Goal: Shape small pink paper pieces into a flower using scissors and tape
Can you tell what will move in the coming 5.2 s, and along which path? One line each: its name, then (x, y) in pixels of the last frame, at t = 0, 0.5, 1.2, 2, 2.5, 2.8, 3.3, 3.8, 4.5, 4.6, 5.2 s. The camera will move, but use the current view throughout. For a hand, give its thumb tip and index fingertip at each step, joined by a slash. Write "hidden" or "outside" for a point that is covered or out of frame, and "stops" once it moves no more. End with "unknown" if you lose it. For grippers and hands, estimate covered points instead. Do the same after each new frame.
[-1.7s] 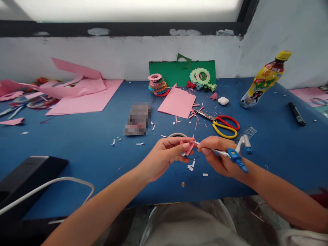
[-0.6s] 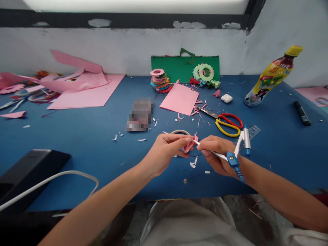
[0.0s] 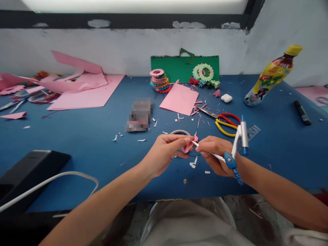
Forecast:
blue and white drawing compass: (232, 154) (232, 154) (232, 155) (227, 131) (231, 148) (230, 151) (230, 149) (229, 151) (231, 126) (223, 125) (215, 130)
folded pink paper petal piece: (188, 146) (188, 147) (188, 147) (187, 146) (188, 148) (189, 145) (191, 145) (191, 146) (187, 143) (185, 143) (179, 144)
left hand: (192, 139)/(195, 140) (193, 140)/(197, 139) (192, 140)/(196, 140) (192, 141)/(195, 139) (194, 144)/(198, 141) (193, 142)/(197, 138) (196, 145)/(198, 136) (195, 145)/(200, 137) (191, 140)/(194, 138) (188, 143)/(192, 141) (189, 143)/(194, 140)
right hand: (203, 154)/(196, 154) (203, 154)/(196, 155) (205, 155)/(198, 157) (209, 137)/(203, 140) (199, 151)/(199, 146) (198, 150)/(198, 145) (199, 146)/(200, 142) (201, 146)/(201, 143) (205, 130)/(206, 128) (204, 128)/(205, 136) (198, 141)/(199, 140)

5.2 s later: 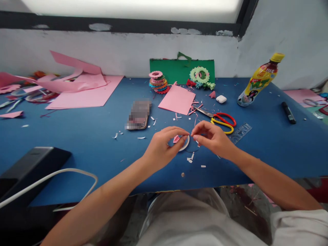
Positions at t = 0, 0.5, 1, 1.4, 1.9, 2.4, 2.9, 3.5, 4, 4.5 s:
blue and white drawing compass: (209, 126) (202, 129) stops
left hand: (186, 138)/(190, 136) (188, 147)/(192, 146) (188, 148)/(192, 148) (188, 148)/(192, 148) (185, 148)/(188, 149) (177, 143)/(183, 142) (187, 148)/(188, 147) (188, 145)/(195, 144) (197, 162)/(199, 141) (196, 164)/(198, 140)
right hand: (194, 136)/(196, 135) (194, 145)/(208, 141) (194, 147)/(209, 144) (195, 149)/(210, 146) (193, 156)/(206, 157) (196, 174)/(192, 173) (207, 145)/(206, 141) (207, 148)/(206, 141) (206, 157)/(207, 142) (202, 163)/(205, 143)

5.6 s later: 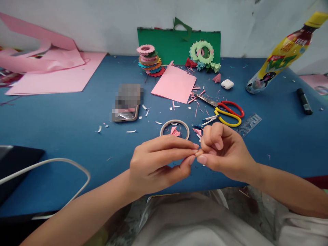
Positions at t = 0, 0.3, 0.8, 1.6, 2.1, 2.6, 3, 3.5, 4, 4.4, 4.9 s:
left hand: (193, 157)/(200, 159) (192, 157)/(201, 159) (193, 158)/(207, 159) (152, 123)/(152, 149) (177, 150)/(176, 125) (193, 150)/(187, 119) (191, 149)/(187, 122) (191, 150)/(190, 127) (201, 174)/(214, 162) (185, 145)/(172, 114) (191, 159)/(187, 111)
right hand: (201, 166)/(221, 150) (201, 163)/(219, 146) (200, 162)/(216, 147) (203, 143)/(207, 145) (199, 144)/(202, 146) (196, 150)/(190, 149) (197, 148)/(192, 149) (198, 145)/(193, 148) (206, 139)/(203, 140) (203, 149)/(201, 145) (195, 162)/(199, 157)

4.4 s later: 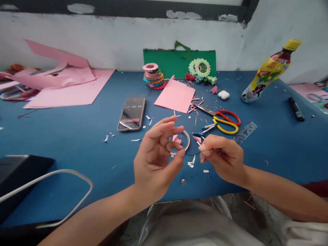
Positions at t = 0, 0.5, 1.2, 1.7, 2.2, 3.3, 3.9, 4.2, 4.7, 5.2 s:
left hand: (186, 151)/(176, 125) (192, 163)/(188, 123) (195, 162)/(190, 143) (194, 172)/(204, 162) (191, 159)/(192, 147) (183, 150)/(178, 129) (188, 155)/(187, 136) (190, 154)/(188, 142) (192, 166)/(196, 156) (187, 160)/(198, 154)
right hand: (203, 154)/(201, 151) (196, 166)/(199, 162) (196, 158)/(193, 161) (197, 159)/(196, 159) (200, 159)/(199, 161) (211, 134)/(218, 149) (212, 134)/(219, 148) (214, 135)/(220, 149) (204, 159)/(211, 150) (197, 156)/(215, 151)

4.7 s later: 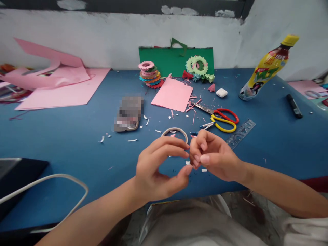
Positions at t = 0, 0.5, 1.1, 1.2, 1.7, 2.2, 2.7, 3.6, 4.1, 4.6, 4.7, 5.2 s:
left hand: (189, 166)/(192, 156) (184, 160)/(194, 154) (172, 148)/(177, 141) (173, 145)/(180, 142) (180, 160)/(192, 160) (191, 166)/(195, 165) (192, 167)/(191, 166) (194, 168)/(194, 168) (197, 187)/(201, 185) (196, 196)/(202, 189) (197, 196)/(201, 192) (195, 200)/(194, 201)
right hand: (200, 159)/(207, 150) (193, 156)/(212, 150) (188, 189)/(183, 173) (193, 187)/(187, 173) (207, 158)/(203, 147) (210, 157)/(207, 151) (207, 164)/(206, 153) (204, 164)/(205, 152) (195, 167)/(196, 158) (195, 175)/(194, 167) (195, 175)/(194, 168) (193, 179)/(190, 173)

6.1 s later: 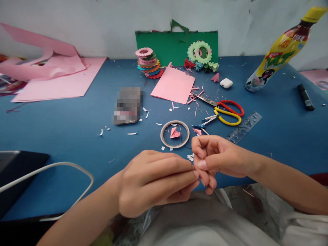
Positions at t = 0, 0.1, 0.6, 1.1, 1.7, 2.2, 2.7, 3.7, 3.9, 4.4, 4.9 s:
left hand: (193, 178)/(199, 175) (191, 174)/(199, 171) (189, 172)/(192, 169) (189, 176)/(193, 172) (195, 166)/(198, 164) (188, 174)/(198, 163) (193, 177)/(196, 170) (195, 180)/(200, 180) (196, 180)/(201, 183) (187, 165)/(197, 157) (154, 128)/(161, 112)
right hand: (197, 165)/(204, 158) (195, 163)/(203, 156) (190, 161)/(197, 154) (190, 163)/(197, 152) (192, 160)/(198, 157) (192, 157)/(198, 155) (195, 155)/(194, 156) (196, 159)/(195, 154) (196, 161)/(195, 157) (204, 186)/(187, 174) (209, 136)/(198, 131)

